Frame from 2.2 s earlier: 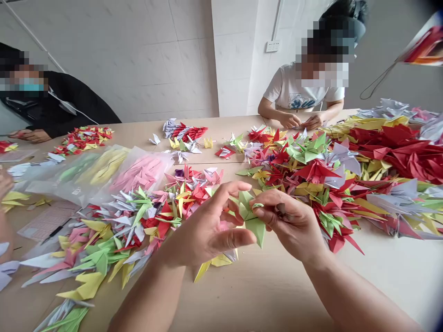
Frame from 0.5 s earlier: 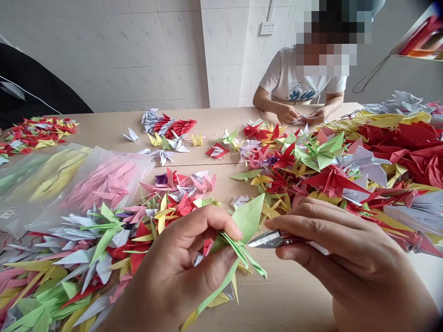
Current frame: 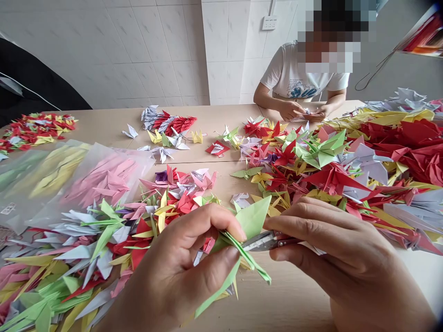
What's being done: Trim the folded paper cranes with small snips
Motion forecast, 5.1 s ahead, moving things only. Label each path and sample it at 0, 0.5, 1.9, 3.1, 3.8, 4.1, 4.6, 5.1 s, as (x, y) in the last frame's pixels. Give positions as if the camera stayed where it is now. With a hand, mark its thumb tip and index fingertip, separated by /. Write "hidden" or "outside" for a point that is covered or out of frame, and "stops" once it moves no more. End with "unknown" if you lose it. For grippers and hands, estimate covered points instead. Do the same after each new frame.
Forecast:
right hand: (269, 246)/(260, 232) (268, 245)/(259, 229) (274, 245)/(264, 228) (274, 238)/(263, 225) (273, 239)/(263, 226) (274, 242)/(265, 228) (275, 242)/(266, 233) (278, 243)/(271, 229)

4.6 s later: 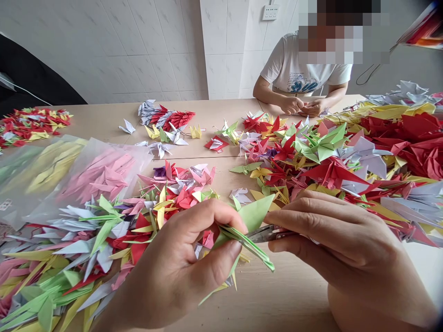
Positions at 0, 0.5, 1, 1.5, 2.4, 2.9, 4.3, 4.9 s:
small metal snips: (273, 233) (278, 230) (276, 233) (275, 233) (277, 233) (284, 224) (274, 245) (275, 245)
light green paper crane: (242, 233) (242, 233) (241, 233) (242, 233) (243, 234) (241, 232) (225, 223) (230, 228)
left hand: (236, 240)/(246, 239) (237, 238)/(244, 237) (240, 241)/(244, 243) (236, 241)/(243, 240) (238, 240)/(246, 241) (234, 239)/(239, 233) (217, 238)/(222, 226) (218, 234)/(227, 235)
right hand: (273, 234)/(264, 225) (277, 235)/(270, 221) (274, 236)/(265, 221) (273, 235)/(265, 220) (275, 236)/(269, 222) (283, 220)/(277, 211) (265, 247)/(267, 252) (273, 252)/(268, 240)

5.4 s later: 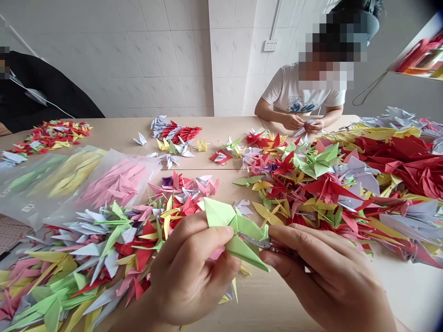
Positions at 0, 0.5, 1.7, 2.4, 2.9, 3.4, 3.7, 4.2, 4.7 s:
left hand: (224, 234)/(232, 231) (225, 232)/(236, 231) (231, 247)/(238, 232) (228, 241)/(236, 234) (228, 245)/(236, 234) (225, 246)/(235, 224) (229, 243)/(236, 227) (225, 246)/(235, 226) (230, 248)/(234, 230)
right hand: (270, 246)/(267, 244) (276, 243)/(271, 235) (276, 246)/(272, 236) (275, 250)/(270, 235) (273, 256)/(267, 241) (273, 263)/(261, 239) (277, 257)/(266, 240) (278, 251)/(269, 237) (276, 253)/(269, 241)

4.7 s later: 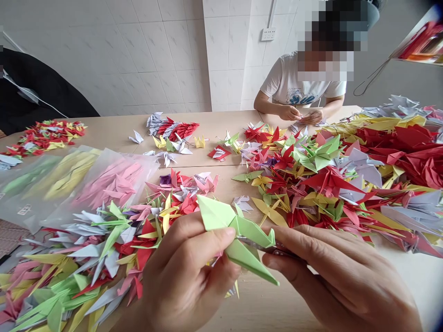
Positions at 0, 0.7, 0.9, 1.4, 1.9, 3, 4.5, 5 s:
small metal snips: (277, 250) (279, 242) (355, 233) (295, 272) (288, 278) (314, 269) (274, 216) (295, 175)
light green paper crane: (237, 233) (235, 220) (238, 214) (264, 260) (261, 268) (279, 260) (352, 164) (352, 164)
light green paper crane: hidden hidden hidden (240, 226) (240, 226) (240, 226) (242, 211) (242, 204)
left hand: (228, 248)/(231, 231) (225, 227)/(234, 215) (232, 221)/(243, 220) (276, 262)/(271, 272) (273, 285)/(268, 289) (248, 284)/(251, 295) (224, 239)/(225, 229) (229, 203)/(230, 190)
right hand: (276, 253)/(268, 240) (280, 253)/(274, 239) (314, 237)/(330, 220) (279, 266)/(291, 284) (270, 271)/(272, 281) (296, 261)/(304, 276) (257, 215)/(254, 216) (269, 183)/(273, 196)

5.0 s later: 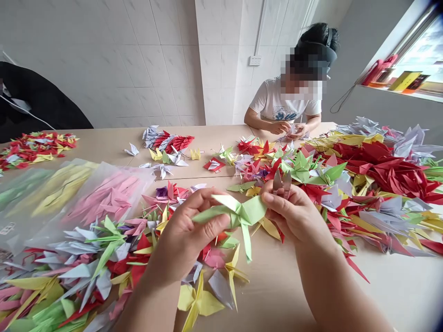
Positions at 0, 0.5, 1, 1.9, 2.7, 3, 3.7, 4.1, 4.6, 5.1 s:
small metal snips: (281, 187) (276, 184) (272, 189) (259, 187) (263, 187) (264, 187) (270, 195) (268, 194) (296, 206) (269, 225)
light green paper crane: (239, 214) (236, 199) (242, 209) (243, 219) (241, 223) (242, 223) (242, 221) (242, 221) (233, 211) (233, 217)
left hand: (228, 213)/(228, 201) (220, 204)/(217, 190) (238, 223)/(245, 219) (240, 234)/(236, 224) (242, 236)/(235, 229) (242, 239)/(234, 228) (240, 233)/(240, 232) (239, 235)/(238, 230) (228, 221)/(229, 214) (230, 229)/(228, 218)
right hand: (261, 195)/(265, 206) (250, 199)/(251, 187) (240, 207)/(247, 203) (246, 211)/(243, 202) (247, 215)/(248, 202) (247, 214)/(248, 203) (244, 228)/(247, 207) (244, 226)/(245, 207) (259, 218)/(265, 220) (267, 230)/(252, 219)

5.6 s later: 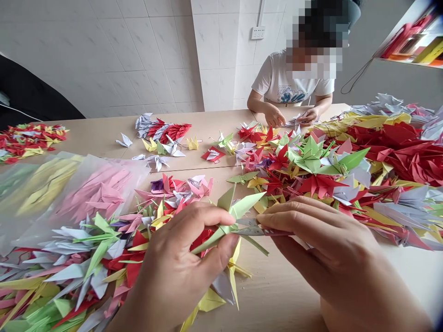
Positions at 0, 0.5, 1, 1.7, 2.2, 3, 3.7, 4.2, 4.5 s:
small metal snips: (262, 228) (266, 234) (276, 248) (276, 249) (309, 242) (282, 238) (286, 226) (294, 216) (284, 225)
light green paper crane: (232, 221) (231, 227) (235, 243) (234, 242) (233, 235) (246, 242) (242, 226) (249, 243) (244, 242)
left hand: (222, 231)/(232, 226) (238, 242)/(232, 224) (235, 267)/(236, 245) (231, 265)/(213, 243) (225, 244)/(216, 232) (252, 253)/(237, 234) (241, 234)/(240, 218) (243, 249)/(236, 234) (245, 245)/(239, 229)
right hand: (273, 227)/(262, 236) (274, 230)/(265, 239) (284, 241)/(273, 247) (277, 244)/(268, 246) (316, 271)/(283, 220) (270, 232)/(266, 236) (251, 232)/(268, 240) (263, 230)/(269, 243) (251, 230)/(262, 242)

